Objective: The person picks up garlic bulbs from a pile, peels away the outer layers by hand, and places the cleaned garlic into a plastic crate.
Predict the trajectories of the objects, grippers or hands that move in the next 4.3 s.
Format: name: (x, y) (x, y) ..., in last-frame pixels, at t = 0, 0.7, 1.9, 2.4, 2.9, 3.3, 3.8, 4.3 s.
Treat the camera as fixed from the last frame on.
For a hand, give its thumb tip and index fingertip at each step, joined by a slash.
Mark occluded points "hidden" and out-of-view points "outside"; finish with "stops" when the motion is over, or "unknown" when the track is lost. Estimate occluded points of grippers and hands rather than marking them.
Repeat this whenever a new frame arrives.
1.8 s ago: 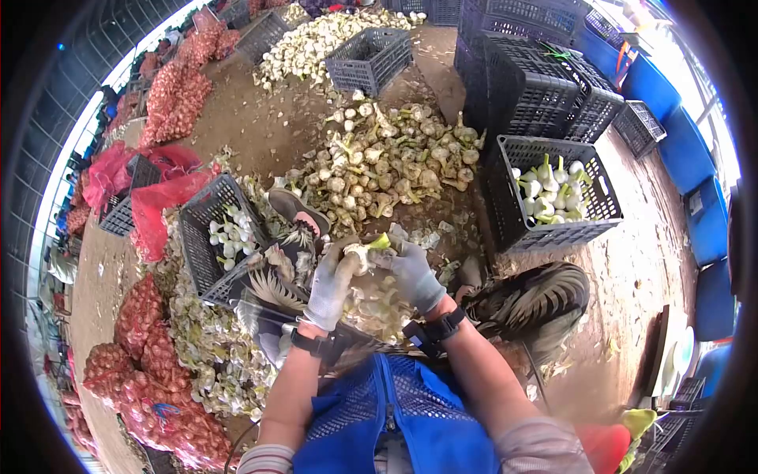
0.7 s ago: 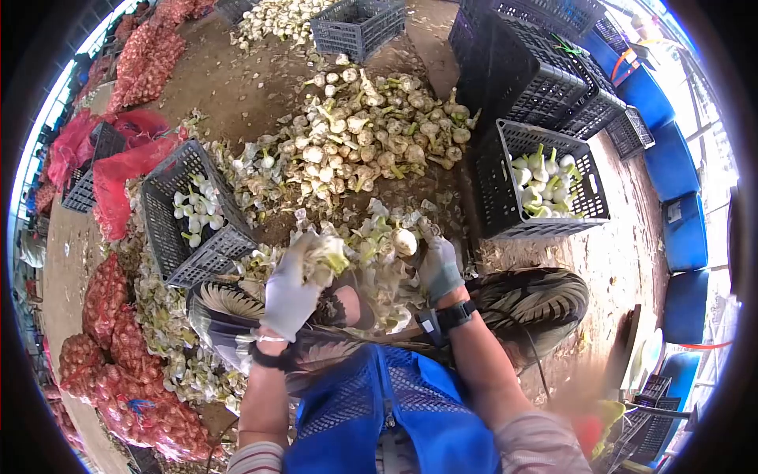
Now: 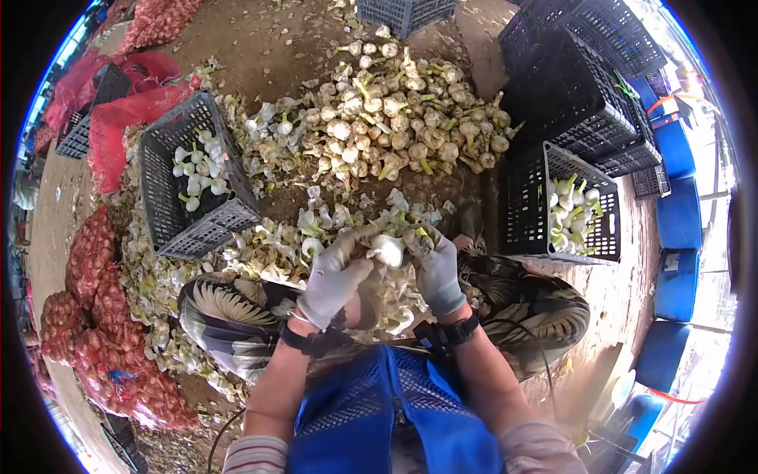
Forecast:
garlic bulb with green stem: (387, 250) (394, 222) (180, 168) hidden hidden hidden hidden hidden
garlic bulb with green stem: hidden hidden hidden (397, 151) (356, 221) (356, 230) (366, 268) (393, 231)
left hand: (365, 260)/(375, 237) (384, 244)/(368, 246) (337, 244)/(339, 238) (353, 228)/(349, 216) (356, 235)/(345, 203) (359, 236)/(357, 215) (359, 239)/(383, 259) (330, 235)/(335, 230)
right hand: (406, 233)/(402, 223) (414, 214)/(407, 214) (284, 207)/(280, 198) (395, 169)/(383, 162) (379, 220)/(371, 210) (379, 225)/(372, 219) (379, 243)/(364, 227) (414, 215)/(399, 217)

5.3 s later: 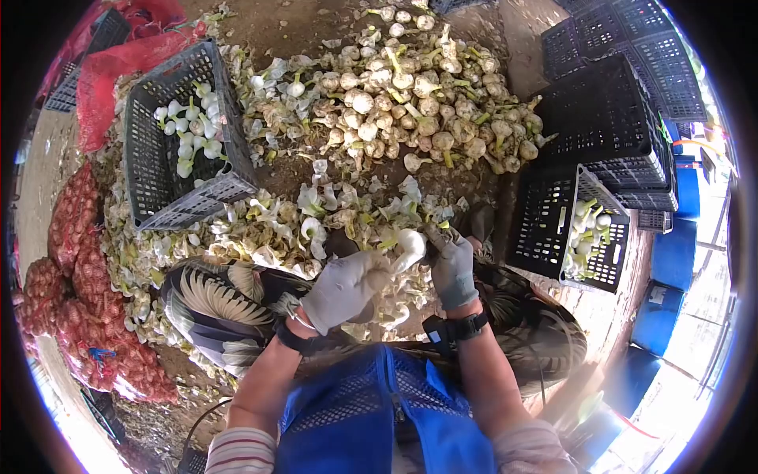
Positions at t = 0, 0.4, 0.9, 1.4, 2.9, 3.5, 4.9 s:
garlic bulb with green stem: (409, 245) (410, 240) (404, 246) (375, 213) hidden hidden hidden
garlic bulb with green stem: (412, 162) (412, 162) (412, 162) (412, 162) (351, 226) (366, 230) (359, 237)
left hand: (381, 273)/(386, 269) (393, 262)/(374, 265) (379, 252)/(383, 259) (367, 258)/(375, 252) (362, 232)/(356, 211) (377, 249)/(368, 218) (371, 254)/(356, 211)
right hand: (432, 226)/(423, 222) (434, 225)/(429, 226) (427, 233)/(419, 227) (377, 203)/(374, 190) (396, 215)/(403, 193) (394, 249)/(384, 227) (390, 223)/(376, 223)

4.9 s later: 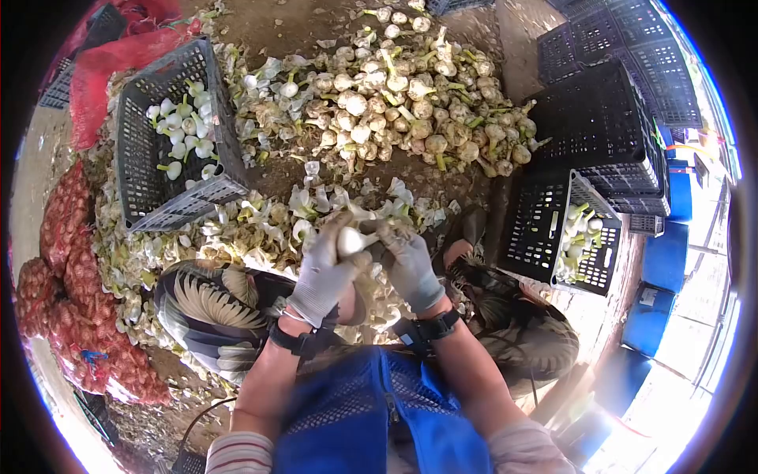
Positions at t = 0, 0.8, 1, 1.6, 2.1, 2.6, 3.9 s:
garlic bulb with green stem: hidden (357, 189) (357, 200) (371, 245) (369, 246) (367, 239) (397, 249)
left hand: (364, 259)/(349, 215) (349, 212)/(342, 172) (353, 224)/(344, 190) (375, 257)/(364, 229) (366, 247)/(365, 224) (369, 242)/(365, 224) (364, 254)/(364, 245)
right hand: (383, 229)/(369, 228) (380, 193)/(368, 183) (385, 210)/(372, 194) (391, 244)/(387, 233) (399, 250)/(384, 236) (385, 252)/(377, 231) (422, 243)/(417, 236)

